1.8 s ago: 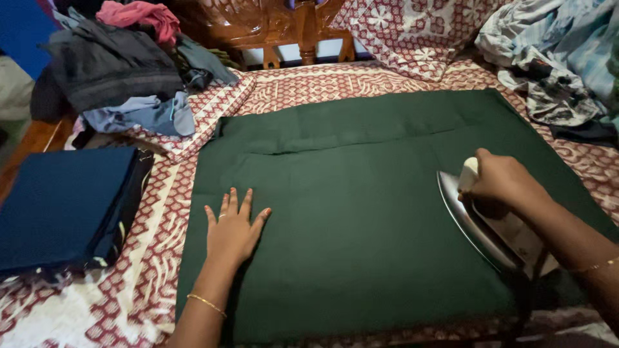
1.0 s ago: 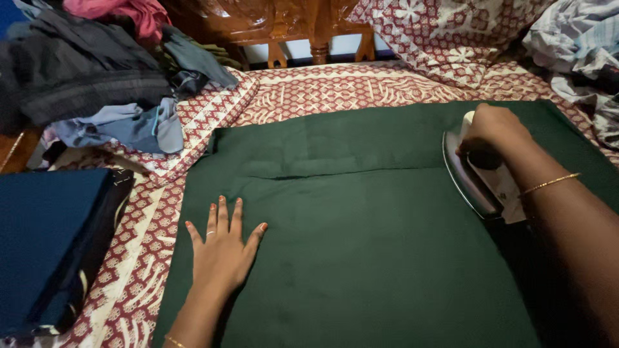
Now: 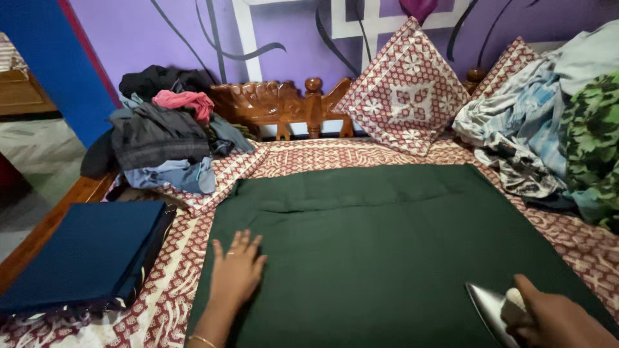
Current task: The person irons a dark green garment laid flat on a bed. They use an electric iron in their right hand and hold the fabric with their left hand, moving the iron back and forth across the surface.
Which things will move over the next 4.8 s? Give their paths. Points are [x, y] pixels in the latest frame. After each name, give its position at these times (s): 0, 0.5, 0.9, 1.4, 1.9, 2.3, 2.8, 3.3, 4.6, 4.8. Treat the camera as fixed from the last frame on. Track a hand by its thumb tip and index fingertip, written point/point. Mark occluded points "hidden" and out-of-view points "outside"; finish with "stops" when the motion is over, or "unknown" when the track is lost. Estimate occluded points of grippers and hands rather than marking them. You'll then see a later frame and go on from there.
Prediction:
white and silver electric iron: [508, 321] [446, 252] [415, 202] [425, 203] [504, 309] [475, 334] [389, 245] [368, 209] [370, 206] [369, 201]
left hand: [262, 256]/[256, 233] [301, 248]/[291, 224] [302, 243]/[293, 219] [301, 241]/[291, 218] [272, 241]/[260, 220] [263, 243]/[246, 225] [288, 249]/[275, 227] [287, 244]/[275, 220] [298, 267]/[291, 275] [304, 274]/[296, 282]
right hand: [518, 326]/[517, 278] [422, 230]/[433, 208] [398, 186]/[411, 167] [404, 193]/[414, 174] [508, 304]/[509, 258] [490, 339]/[486, 292] [366, 226]/[372, 204] [348, 197]/[356, 175] [350, 194]/[360, 171] [350, 192]/[360, 170]

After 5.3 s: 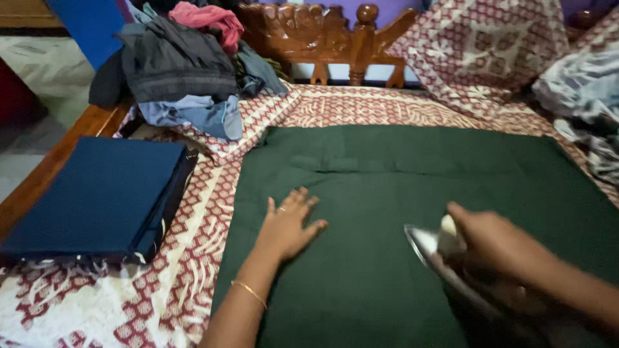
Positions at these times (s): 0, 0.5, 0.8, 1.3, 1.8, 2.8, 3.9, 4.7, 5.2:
white and silver electric iron: [462, 271] [458, 305] [419, 226] [420, 210] [448, 246] [401, 191] [519, 342] [445, 231] [432, 178]
left hand: [324, 223]/[316, 198] [307, 223]/[295, 197] [337, 231]/[323, 200] [336, 262]/[320, 221] [341, 263]/[321, 223] [334, 195]/[322, 168] [313, 192]/[306, 175] [304, 195]/[308, 171] [308, 191]/[310, 170]
right hand: [449, 255]/[454, 218] [428, 284]/[435, 241] [398, 208]/[408, 182] [395, 193]/[410, 162] [417, 223]/[423, 187] [384, 174]/[399, 148] [522, 343]/[529, 290] [422, 208]/[438, 181] [415, 162]/[434, 147]

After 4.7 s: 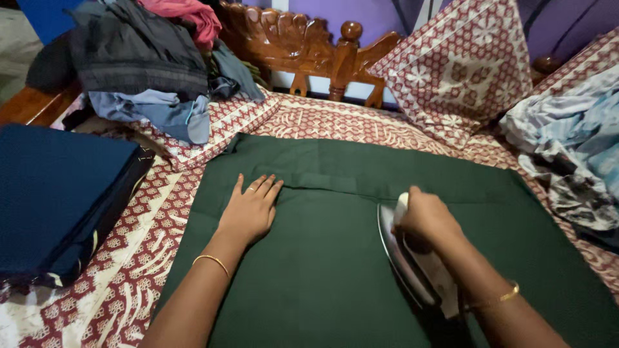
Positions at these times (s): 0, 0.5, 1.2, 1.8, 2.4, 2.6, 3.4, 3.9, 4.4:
white and silver electric iron: [416, 256] [405, 198] [409, 182] [411, 183] [409, 182] [419, 191] outside [520, 337] [469, 248]
left hand: [272, 206]/[278, 180] [277, 203]/[280, 180] [277, 202]/[283, 178] [277, 202]/[282, 180] [276, 201]/[283, 180] [275, 201]/[283, 180] [258, 241]/[250, 210] [280, 250]/[258, 206] [320, 253]/[307, 212]
right hand: [395, 230]/[413, 203] [390, 180]/[409, 167] [391, 166]/[405, 156] [392, 165]/[408, 158] [391, 167]/[408, 157] [395, 174]/[412, 171] outside/[541, 330] [499, 291]/[519, 267] [454, 223]/[476, 201]

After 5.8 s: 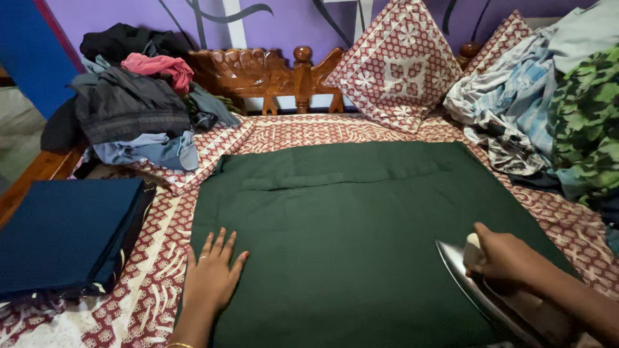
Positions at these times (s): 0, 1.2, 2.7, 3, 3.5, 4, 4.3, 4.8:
white and silver electric iron: [488, 290] [453, 237] [483, 314] [467, 308] [413, 227] [395, 185] [393, 179] [448, 244]
left hand: [245, 254]/[231, 231] [286, 236]/[275, 210] [252, 235]/[239, 211] [239, 226]/[218, 205] [302, 236]/[294, 212] [297, 229]/[288, 205] [295, 227]/[287, 204] [268, 220]/[257, 199]
right hand: [468, 274]/[477, 232] [428, 215]/[443, 195] [478, 307]/[486, 257] [460, 298]/[474, 266] [399, 194]/[409, 184] [382, 167]/[394, 156] [380, 166]/[391, 156] [420, 227]/[429, 195]

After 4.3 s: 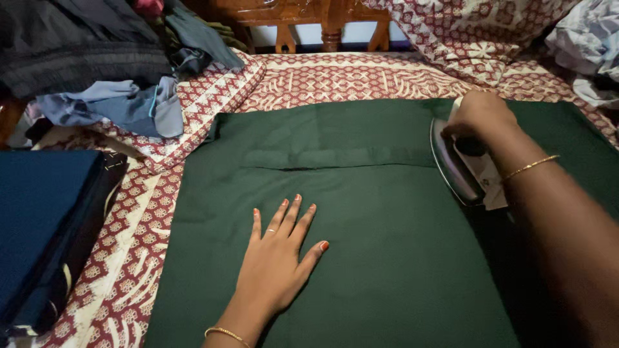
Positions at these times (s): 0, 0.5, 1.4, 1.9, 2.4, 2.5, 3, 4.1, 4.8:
white and silver electric iron: [467, 158] [561, 274] outside [472, 217] [459, 193] [459, 186] [458, 170] outside outside
left hand: [325, 244]/[312, 203] [283, 234]/[266, 195] [291, 243]/[269, 204] [283, 235]/[262, 199] [282, 236]/[262, 200] [282, 236]/[262, 200] [281, 234]/[260, 198] [221, 268]/[192, 226] outside/[241, 303]
right hand: [448, 137]/[467, 122] [515, 242]/[535, 193] [493, 326]/[506, 280] [428, 194]/[446, 155] [423, 170]/[447, 133] [424, 163]/[448, 129] [427, 148]/[453, 117] outside outside

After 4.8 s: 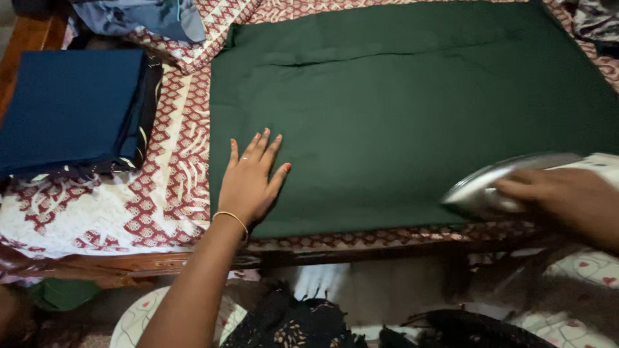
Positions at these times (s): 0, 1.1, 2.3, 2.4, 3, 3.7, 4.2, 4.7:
white and silver electric iron: [527, 186] [305, 219] [564, 206] [597, 205] [386, 178] [349, 169] [587, 164] [583, 172]
left hand: [287, 167]/[276, 136] [228, 233]/[202, 199] [220, 226]/[197, 193] [221, 226]/[198, 197] [236, 233]/[205, 194] [250, 188]/[205, 146] [240, 197]/[193, 158] [229, 236]/[194, 171]
right hand: [537, 202]/[497, 185] [263, 257]/[255, 242] unknown

